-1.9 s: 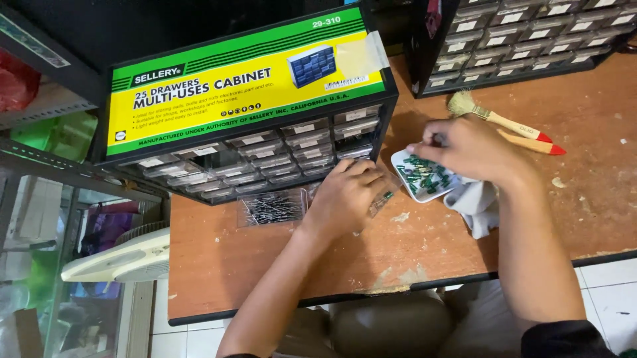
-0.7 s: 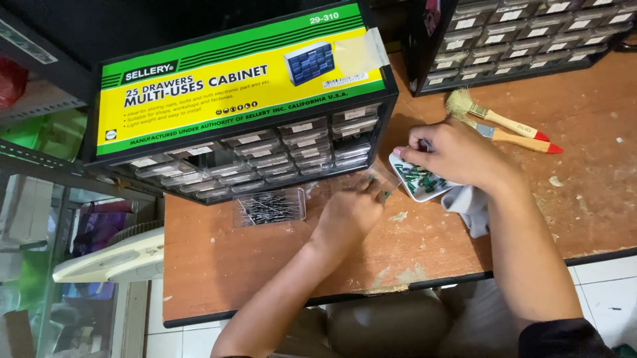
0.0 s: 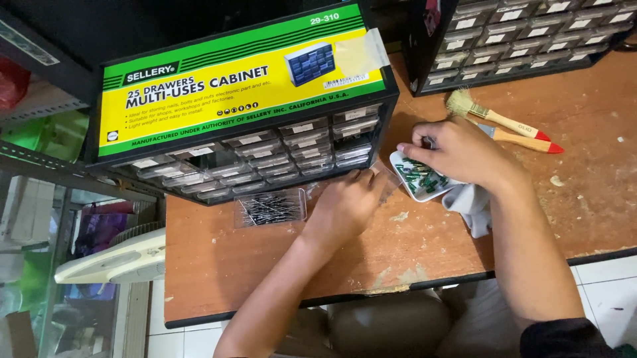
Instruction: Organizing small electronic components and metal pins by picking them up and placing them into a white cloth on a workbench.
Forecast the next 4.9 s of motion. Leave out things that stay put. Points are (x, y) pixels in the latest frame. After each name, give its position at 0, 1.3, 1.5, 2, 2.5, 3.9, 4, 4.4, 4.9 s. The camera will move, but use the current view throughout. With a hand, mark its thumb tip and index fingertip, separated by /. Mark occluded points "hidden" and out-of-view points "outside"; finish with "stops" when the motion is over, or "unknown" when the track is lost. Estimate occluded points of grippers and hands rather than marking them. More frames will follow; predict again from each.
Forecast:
white cloth: (466, 201) (457, 188) (448, 179) (436, 166) (424, 169) (420, 179) (419, 180) (417, 178) (414, 192)
small green capacitors: hidden hidden hidden hidden (394, 153) (394, 156) (392, 159) (390, 154) (360, 172)
left hand: (374, 203)/(381, 188) (378, 195)/(383, 197) (374, 201)/(379, 203) (384, 197)/(387, 198) (383, 168)/(385, 155) (386, 162)/(390, 164) (388, 162)/(390, 161) (386, 160)/(386, 154) (393, 164)/(390, 159)
right hand: (406, 160)/(425, 164) (422, 147)/(418, 150) (428, 140)/(419, 132) (425, 129)/(420, 113) (417, 130)/(409, 121) (401, 155)/(396, 142) (402, 154)/(397, 141) (411, 142)/(399, 134) (398, 156)/(390, 149)

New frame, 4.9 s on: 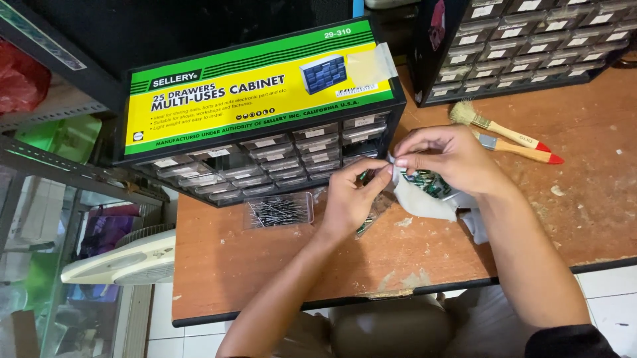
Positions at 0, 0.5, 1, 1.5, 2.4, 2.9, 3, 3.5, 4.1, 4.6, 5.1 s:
left hand: (397, 169)/(395, 165) (392, 164)/(392, 162) (391, 168)/(389, 164) (386, 163)/(384, 160) (389, 168)/(387, 165) (389, 172)/(388, 170) (389, 171)/(387, 169) (385, 166)/(384, 165) (384, 163)/(383, 161) (388, 165)/(385, 162) (389, 169)/(387, 167)
right hand: (403, 162)/(395, 155) (396, 172)/(392, 148) (405, 158)/(403, 142) (404, 163)/(396, 152) (403, 165)/(398, 153) (403, 171)/(396, 162) (405, 169)/(398, 160) (402, 168)/(395, 159) (397, 165)/(392, 157) (396, 167)/(390, 164) (394, 178)/(389, 171)

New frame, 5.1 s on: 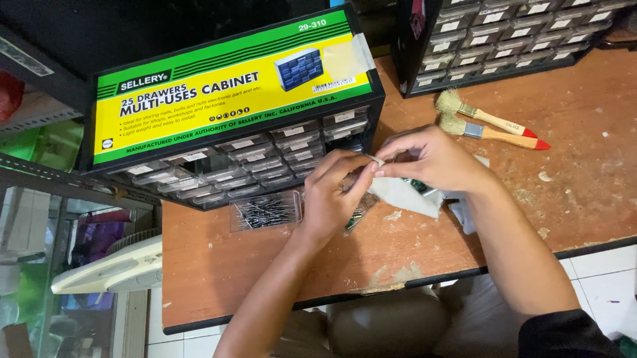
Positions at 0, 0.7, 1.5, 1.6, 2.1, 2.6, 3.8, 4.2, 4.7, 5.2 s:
white cloth: (404, 194) (402, 180) (398, 187) (397, 186) (398, 180) (398, 180) (402, 192) (433, 168) (451, 189) (427, 170)
left hand: (373, 164)/(371, 162) (370, 161)/(369, 158) (372, 163)/(369, 151) (370, 162)/(367, 150) (362, 155)/(361, 142) (367, 158)/(365, 145) (371, 160)/(370, 150) (363, 156)/(364, 146) (367, 160)/(375, 149) (370, 164)/(382, 153)
right hand: (379, 173)/(374, 166) (388, 160)/(384, 153) (370, 167)/(369, 162) (371, 166)/(369, 160) (378, 152)/(376, 144) (378, 154)/(377, 148) (373, 168)/(372, 169) (426, 136)/(415, 140) (419, 162)/(416, 166) (408, 134)/(394, 120)

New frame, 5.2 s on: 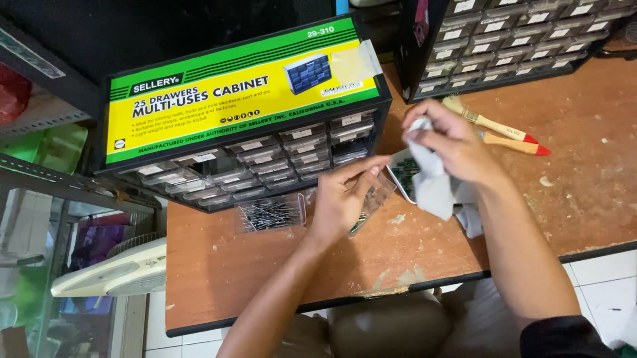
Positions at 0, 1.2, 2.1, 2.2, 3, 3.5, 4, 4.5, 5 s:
white cloth: (431, 174) (407, 186) (402, 189) (402, 184) (404, 192) (401, 185) stops
left hand: (375, 167)/(387, 156) (369, 164)/(373, 155) (370, 160)/(371, 150) (361, 158)/(365, 148) (379, 166)/(375, 162) (371, 161)/(366, 160) (369, 160)/(362, 159) (368, 159)/(362, 157) (363, 158)/(358, 155)
right hand: (413, 138)/(399, 124) (390, 155)/(384, 146) (382, 161)/(373, 152) (391, 156)/(382, 145) (389, 167)/(382, 155) (387, 160)/(380, 150) (390, 158)/(383, 149) (384, 162)/(377, 154) (378, 164)/(374, 155)

